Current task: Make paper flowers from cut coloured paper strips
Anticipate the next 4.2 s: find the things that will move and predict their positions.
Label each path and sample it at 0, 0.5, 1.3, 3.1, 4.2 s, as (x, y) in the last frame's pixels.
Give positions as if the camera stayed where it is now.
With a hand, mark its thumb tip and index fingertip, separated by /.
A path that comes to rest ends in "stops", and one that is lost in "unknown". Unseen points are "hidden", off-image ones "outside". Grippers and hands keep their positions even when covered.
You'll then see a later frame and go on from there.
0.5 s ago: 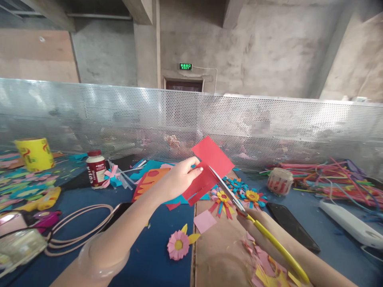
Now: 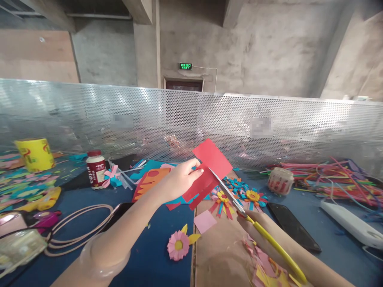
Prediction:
red paper sheet: (206, 170) (206, 168) (202, 174) (172, 144) (175, 145)
yellow-handled scissors: (245, 214) (244, 213) (235, 181) hidden (206, 223)
narrow red paper strip: hidden hidden (215, 192) (225, 239) (225, 239)
left hand: (202, 171)/(203, 175) (200, 169)/(199, 173) (207, 168)/(197, 181) (172, 142)/(185, 143) (176, 143)/(173, 161)
right hand: (237, 214)/(238, 227) (237, 219)/(239, 226) (219, 180)/(223, 178) unknown

